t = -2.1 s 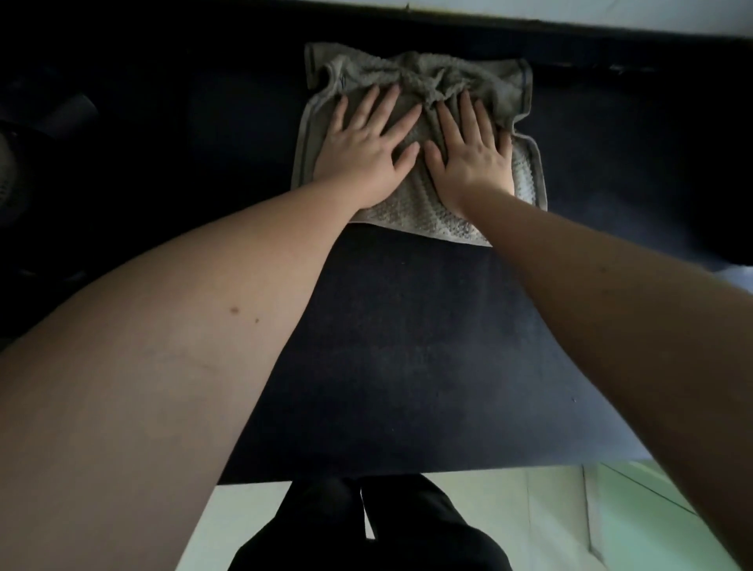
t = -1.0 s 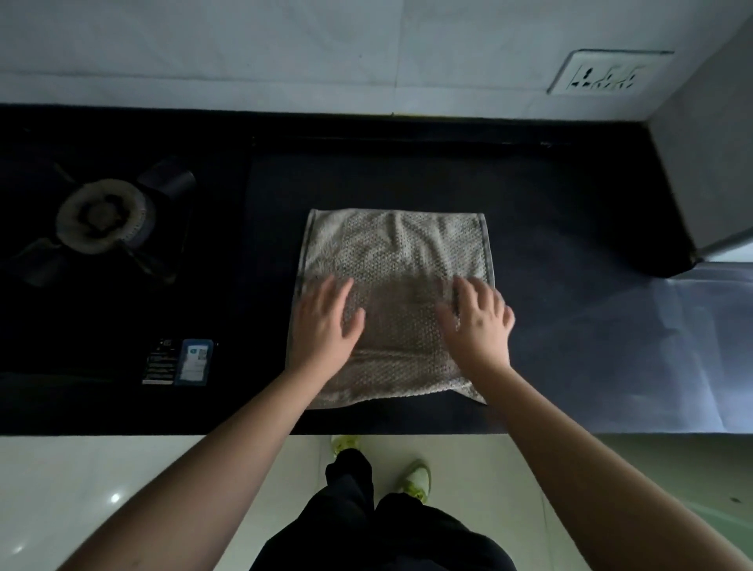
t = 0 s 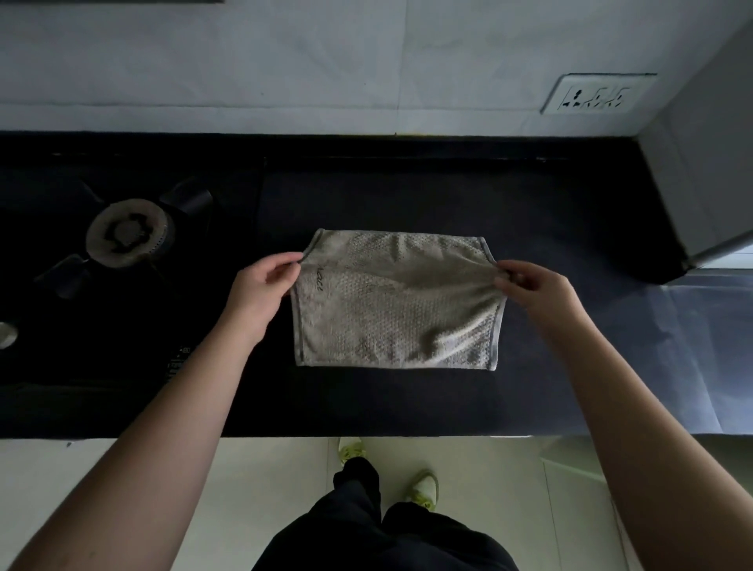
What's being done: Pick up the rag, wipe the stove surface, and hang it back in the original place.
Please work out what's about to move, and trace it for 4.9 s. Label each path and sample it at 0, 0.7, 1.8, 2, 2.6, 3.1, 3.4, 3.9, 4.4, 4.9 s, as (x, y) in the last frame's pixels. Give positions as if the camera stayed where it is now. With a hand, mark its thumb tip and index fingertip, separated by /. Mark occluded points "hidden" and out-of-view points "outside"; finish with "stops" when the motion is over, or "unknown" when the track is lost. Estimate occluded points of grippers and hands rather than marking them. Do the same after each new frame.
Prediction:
gray textured rag: (398, 294) (404, 355) (400, 334) (406, 294) (418, 246) (424, 324) (453, 359) (563, 340) (561, 272) (546, 214)
left hand: (302, 269)/(306, 253) (280, 331)/(274, 328) (375, 341)/(367, 306) (383, 302)/(374, 269) (401, 248)/(399, 219) (403, 329)/(397, 294) (433, 364)/(421, 326) (539, 347)/(523, 309) (542, 277)/(532, 248) (529, 212)/(522, 184)
right hand: (493, 282)/(495, 266) (537, 350)/(536, 342) (400, 346)/(421, 308) (407, 302)/(426, 268) (423, 253)/(436, 227) (431, 337)/(450, 303) (463, 376)/(476, 338) (574, 353)/(586, 317) (568, 279)/(581, 246) (552, 222)/(562, 195)

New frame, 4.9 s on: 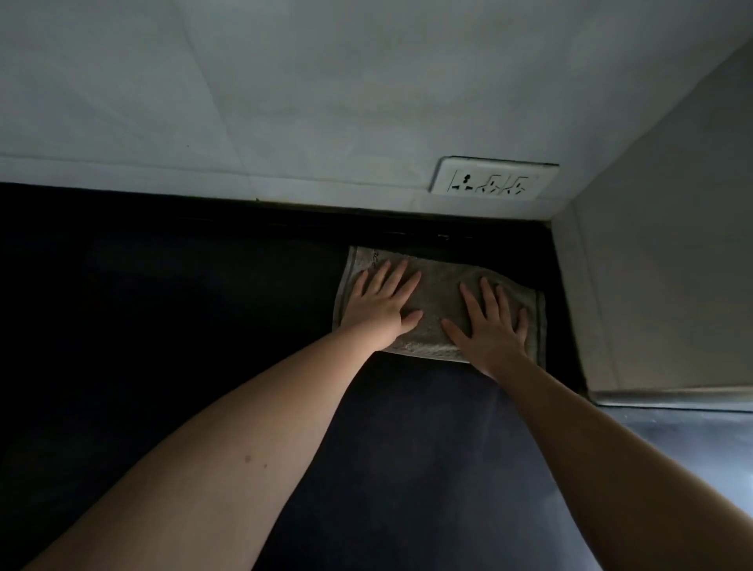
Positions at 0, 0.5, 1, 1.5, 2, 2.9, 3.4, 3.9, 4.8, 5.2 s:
gray textured rag: (440, 308) (443, 275) (447, 329) (412, 505) (242, 539) (128, 481) (173, 327) (185, 264) (156, 410) (154, 518)
left hand: (419, 307)/(415, 268) (425, 275)/(418, 241) (427, 332)/(416, 293) (378, 511)/(383, 453) (200, 551)/(213, 490) (89, 491)/(103, 431) (147, 329)/(155, 283) (160, 267)/(165, 231) (122, 426)/(130, 371) (117, 538)/(128, 457)
right hand: (445, 320)/(463, 284) (450, 285)/(464, 247) (460, 349)/(475, 304) (419, 538)/(454, 479) (235, 568)/(286, 493) (112, 520)/(161, 441) (160, 351)/(187, 297) (172, 278)/(198, 234) (160, 434)/(192, 370) (161, 567)/(198, 484)

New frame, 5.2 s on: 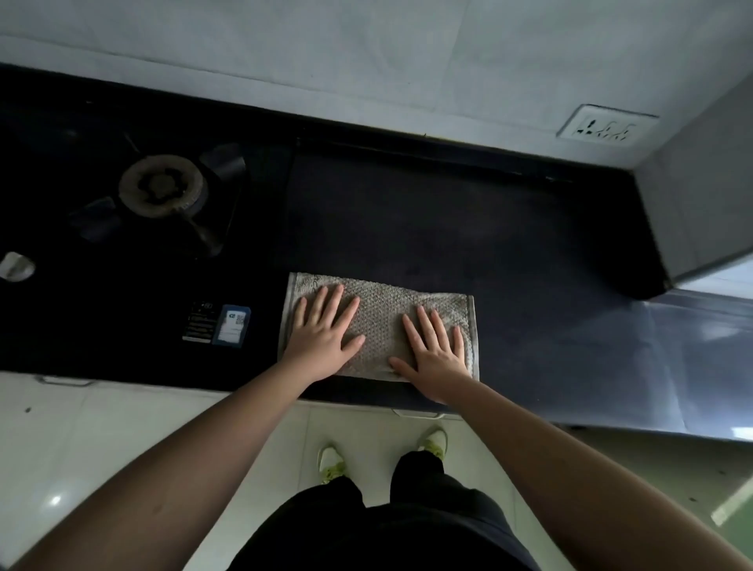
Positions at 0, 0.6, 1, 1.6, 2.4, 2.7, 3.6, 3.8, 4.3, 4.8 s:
gray textured rag: (380, 330) (381, 331) (381, 333) (404, 369) outside outside outside outside outside outside
left hand: (363, 334)/(353, 294) (342, 391)/(337, 363) (346, 342)/(336, 342) (434, 335)/(411, 337) outside outside outside outside outside outside
right hand: (391, 357)/(406, 313) (409, 380)/(413, 368) (421, 345)/(424, 350) (485, 372)/(497, 375) outside outside outside outside outside outside

